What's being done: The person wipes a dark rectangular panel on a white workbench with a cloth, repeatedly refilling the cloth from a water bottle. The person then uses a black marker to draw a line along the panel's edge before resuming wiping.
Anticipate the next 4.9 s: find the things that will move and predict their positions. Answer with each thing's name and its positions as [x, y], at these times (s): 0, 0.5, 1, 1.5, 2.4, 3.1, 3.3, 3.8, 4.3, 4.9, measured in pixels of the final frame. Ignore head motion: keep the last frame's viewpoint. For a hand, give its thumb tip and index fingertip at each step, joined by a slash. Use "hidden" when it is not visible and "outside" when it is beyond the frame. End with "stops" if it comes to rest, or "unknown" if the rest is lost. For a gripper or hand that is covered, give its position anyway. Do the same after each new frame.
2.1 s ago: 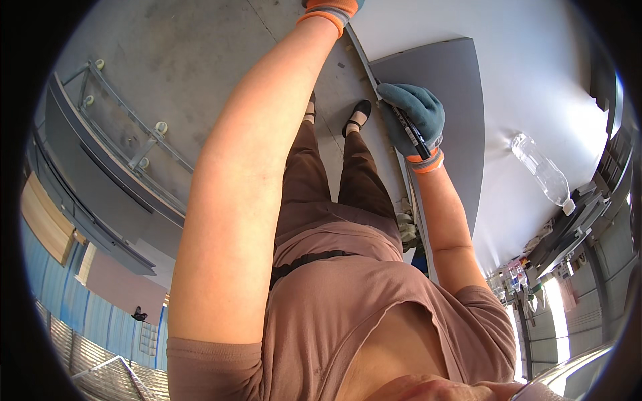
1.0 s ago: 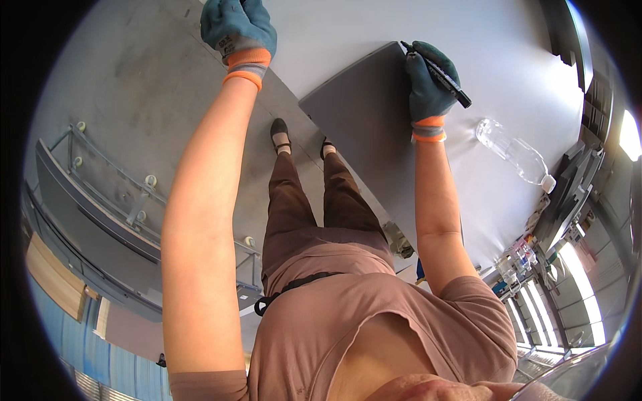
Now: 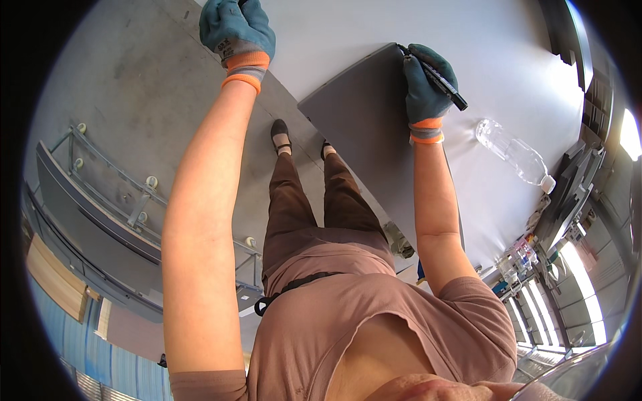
black marker pen: [435, 78] [436, 78] [437, 168] [379, 222] [342, 146] [342, 148] [342, 150] [358, 227] [402, 274] [438, 278]
black marker cap: hidden outside [249, 39] [277, 319] [246, 255] [251, 240] [255, 240] [278, 291] [386, 353] [451, 328]
left hand: [258, 5]/outside [259, 4]/outside [263, 29]/[260, 19] [283, 206]/[287, 189] [266, 204]/[268, 195] [270, 197]/[271, 187] [272, 197]/[273, 187] [290, 207]/[292, 192] [349, 251]/[354, 239] [399, 269]/[396, 266]
right hand: [408, 60]/[412, 49] [413, 57]/[420, 46] [410, 145]/[405, 125] [349, 189]/[351, 170] [319, 124]/[324, 112] [320, 125]/[324, 114] [319, 125]/[323, 115] [335, 206]/[330, 193] [374, 250]/[368, 242] [412, 267]/[410, 249]

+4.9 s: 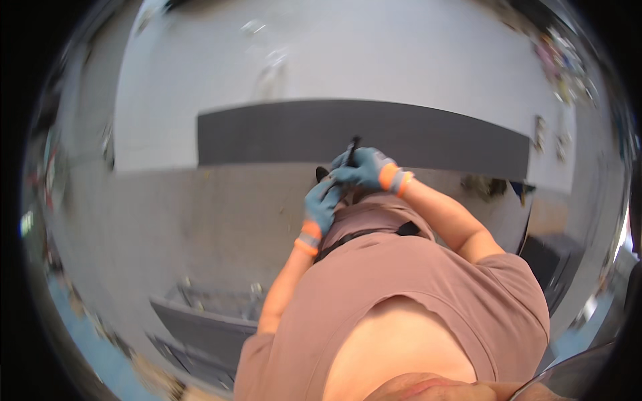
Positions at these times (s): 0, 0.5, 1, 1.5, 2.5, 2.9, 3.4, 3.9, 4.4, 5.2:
black marker pen: [348, 157] [430, 141] [502, 114] [541, 68] stops
black marker cap: [337, 178] [452, 148] [522, 107] [549, 49] [549, 49] [549, 49] hidden hidden hidden hidden
crumpled stained white cloth: hidden outside outside outside [481, 0] [502, 29] [437, 104] [336, 191] [331, 141] [286, 111]
left hand: [336, 187]/[341, 188] [385, 159]/[387, 157] [454, 90]/[447, 77] [438, 62]/[425, 47] [443, 63]/[432, 49] [444, 61]/[431, 48] [431, 108]/[427, 112] [329, 187]/[340, 183] [285, 158]/[280, 156] [281, 108]/[289, 110]
right hand: [337, 175]/[340, 166] [414, 132]/[404, 144] [497, 107]/[490, 109] [510, 55]/[508, 53] [476, 3]/[470, 2] [505, 35]/[492, 25] [444, 100]/[431, 110] [347, 199]/[327, 174] [347, 138]/[339, 133] [297, 110]/[311, 102]

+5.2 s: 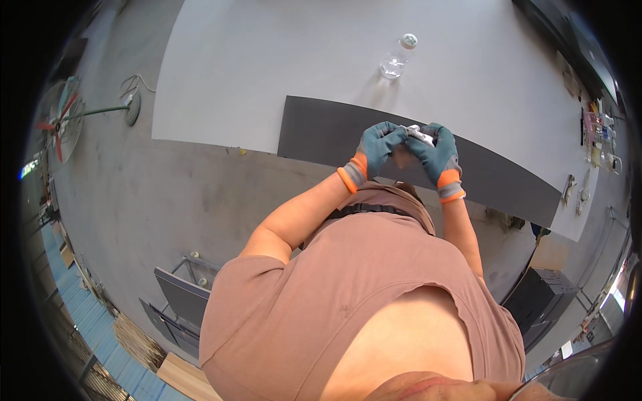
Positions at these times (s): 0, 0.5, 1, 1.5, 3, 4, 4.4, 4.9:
crumpled stained white cloth: [412, 140] [448, 127] [469, 99] [381, 143] [304, 162] [275, 154] [279, 154] [289, 155]
clear plastic bottle with white cap: [397, 58] [397, 58] [401, 92] [339, 181] [214, 130] stops
left hand: [402, 132]/[406, 135] [407, 76]/[373, 41] [413, 106]/[392, 69] [363, 187]/[332, 159] [231, 122]/[210, 120] stops
right hand: [414, 138]/[422, 131] [450, 124]/[449, 115] [460, 93]/[456, 83] [377, 133]/[359, 134] [325, 167]/[308, 160] [297, 162]/[280, 154] [300, 162]/[286, 154] [312, 163]/[297, 157]

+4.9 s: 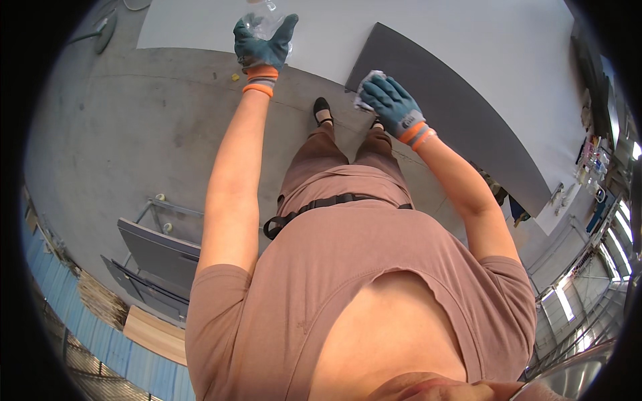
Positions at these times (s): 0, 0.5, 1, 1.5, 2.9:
crumpled stained white cloth: [368, 90] [370, 89] [354, 83] [389, 97] [377, 29]
right hand: [378, 105]/[363, 93] [380, 104]/[366, 92] [368, 100]/[354, 86] [395, 113]/[381, 98] [373, 40]/[378, 22]

